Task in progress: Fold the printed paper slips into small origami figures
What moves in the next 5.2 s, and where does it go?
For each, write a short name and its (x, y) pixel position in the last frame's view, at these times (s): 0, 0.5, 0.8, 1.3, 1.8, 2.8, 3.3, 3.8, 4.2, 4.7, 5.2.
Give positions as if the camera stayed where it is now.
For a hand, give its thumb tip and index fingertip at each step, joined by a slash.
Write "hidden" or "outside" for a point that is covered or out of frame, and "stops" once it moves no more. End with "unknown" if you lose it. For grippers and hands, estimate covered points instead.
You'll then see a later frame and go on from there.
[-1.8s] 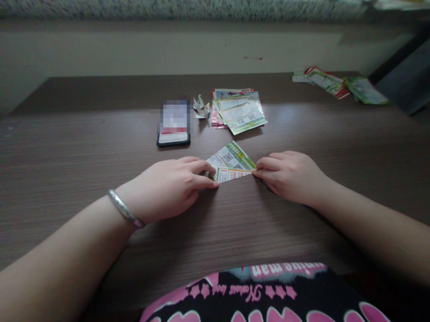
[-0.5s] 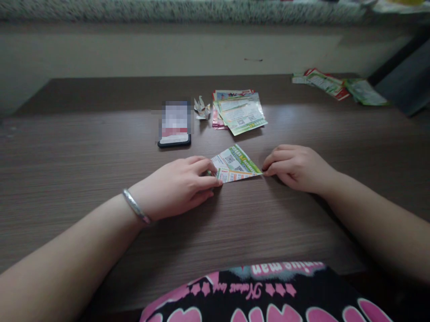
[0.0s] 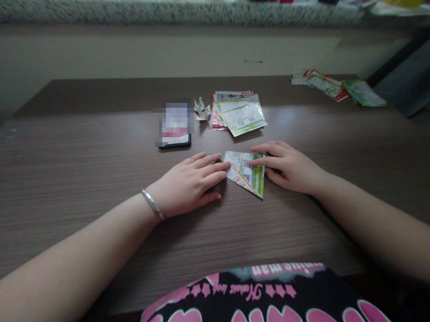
left hand: (220, 194)/(229, 176) (228, 203)/(242, 183) (226, 198)/(236, 177) (229, 205)/(239, 182) (226, 200)/(240, 180) (229, 197)/(241, 181) (229, 193)/(240, 181) (229, 192)/(242, 181) (233, 197)/(247, 181) (232, 197)/(245, 182) (232, 195)/(243, 183)
right hand: (266, 169)/(250, 165) (259, 176)/(251, 172) (261, 179)/(252, 176) (259, 181)/(265, 180) (257, 176)/(258, 177) (255, 170)/(259, 170) (256, 169)/(263, 171) (261, 167)/(266, 169) (253, 168)/(259, 167) (249, 173)/(256, 173) (248, 172)/(255, 173)

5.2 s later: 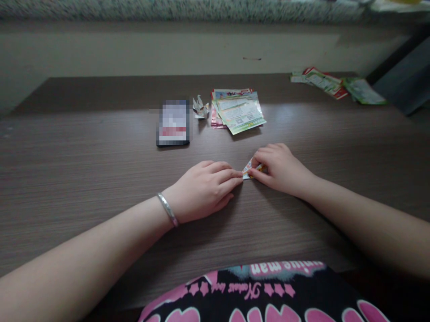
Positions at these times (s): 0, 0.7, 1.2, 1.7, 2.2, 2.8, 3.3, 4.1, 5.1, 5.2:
folded green and white printed paper slip: (250, 168) (248, 173) (250, 162) (243, 156) stops
left hand: (233, 193)/(243, 181) (225, 187)/(233, 188) (229, 194)/(244, 182) (231, 198)/(243, 182) (231, 197)/(241, 183) (229, 196)/(240, 185) (230, 196)/(242, 182) (229, 194)/(244, 186) (227, 195)/(240, 193) (227, 195)/(240, 194)
right hand: (248, 171)/(255, 171) (249, 173)/(255, 173) (247, 169)/(250, 166) (250, 181)/(241, 177) (252, 182)/(242, 180) (252, 181)/(242, 180) (252, 181)/(244, 179) (256, 171)/(254, 172) (263, 162)/(263, 162) (263, 162)/(263, 162)

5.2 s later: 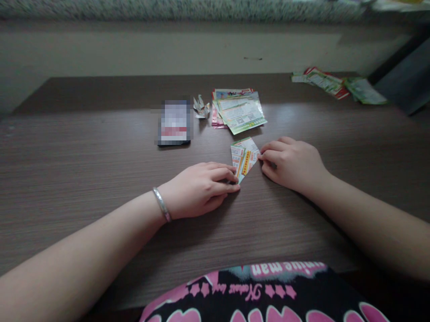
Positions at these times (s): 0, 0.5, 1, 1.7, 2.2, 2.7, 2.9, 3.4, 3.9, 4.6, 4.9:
folded green and white printed paper slip: (245, 157) (245, 158) (244, 161) (246, 160) (246, 165) (246, 169) (245, 169) (246, 175) (243, 169) (243, 165) (241, 160)
left hand: (228, 194)/(241, 193) (227, 194)/(242, 192) (230, 201)/(246, 186) (231, 189)/(241, 163) (229, 186)/(241, 171) (227, 183)/(240, 169) (227, 183)/(237, 158) (225, 175)/(236, 149) (227, 181)/(231, 174) (222, 174)/(223, 169) (220, 168)/(214, 171)
right hand: (264, 161)/(264, 161) (263, 159)/(264, 159) (258, 161)/(262, 156) (255, 166)/(250, 151) (262, 171)/(262, 165) (256, 176)/(259, 169) (255, 178)/(253, 166) (254, 187)/(247, 167) (257, 178)/(250, 161) (265, 171)/(260, 168) (265, 168)/(265, 170)

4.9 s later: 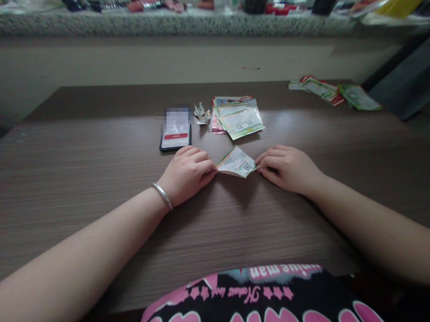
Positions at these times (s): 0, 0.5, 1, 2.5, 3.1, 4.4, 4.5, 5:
left hand: (217, 170)/(212, 173) (216, 170)/(211, 172) (225, 172)/(210, 175) (226, 187)/(226, 178) (232, 202)/(224, 192) (222, 176)/(219, 178) stops
right hand: (260, 170)/(260, 172) (259, 168)/(261, 173) (245, 175)/(260, 174) (252, 180)/(249, 179) (249, 179)/(249, 179) (249, 178)/(243, 175) (250, 177)/(242, 174) (249, 180)/(239, 176)

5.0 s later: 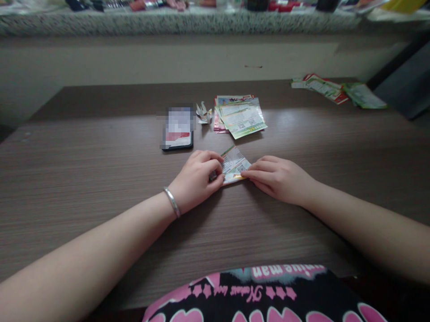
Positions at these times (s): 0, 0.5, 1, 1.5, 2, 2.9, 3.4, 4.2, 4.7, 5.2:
left hand: (224, 176)/(219, 179) (223, 175)/(219, 178) (224, 173)/(220, 177) (226, 179)/(228, 179) (227, 184)/(237, 177) (227, 183)/(233, 177) (226, 186)/(230, 178) (234, 199)/(241, 176) stops

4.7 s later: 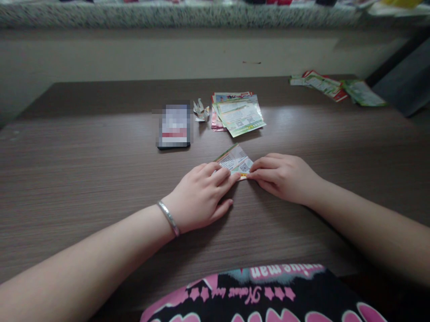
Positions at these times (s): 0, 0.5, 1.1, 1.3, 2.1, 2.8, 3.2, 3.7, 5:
left hand: (233, 201)/(240, 177) (234, 202)/(242, 177) (233, 201)/(243, 178) (234, 201)/(243, 179) (233, 202)/(242, 178) (234, 200)/(247, 179) (234, 197)/(245, 181) (219, 195)/(236, 186) (220, 193)/(235, 186)
right hand: (257, 179)/(248, 179) (256, 179)/(249, 179) (263, 178)/(260, 180) (268, 177)/(264, 179) (269, 173)/(261, 175) (256, 183)/(249, 182) (256, 183)/(253, 183) (256, 183)/(251, 184) (254, 188)/(241, 183)

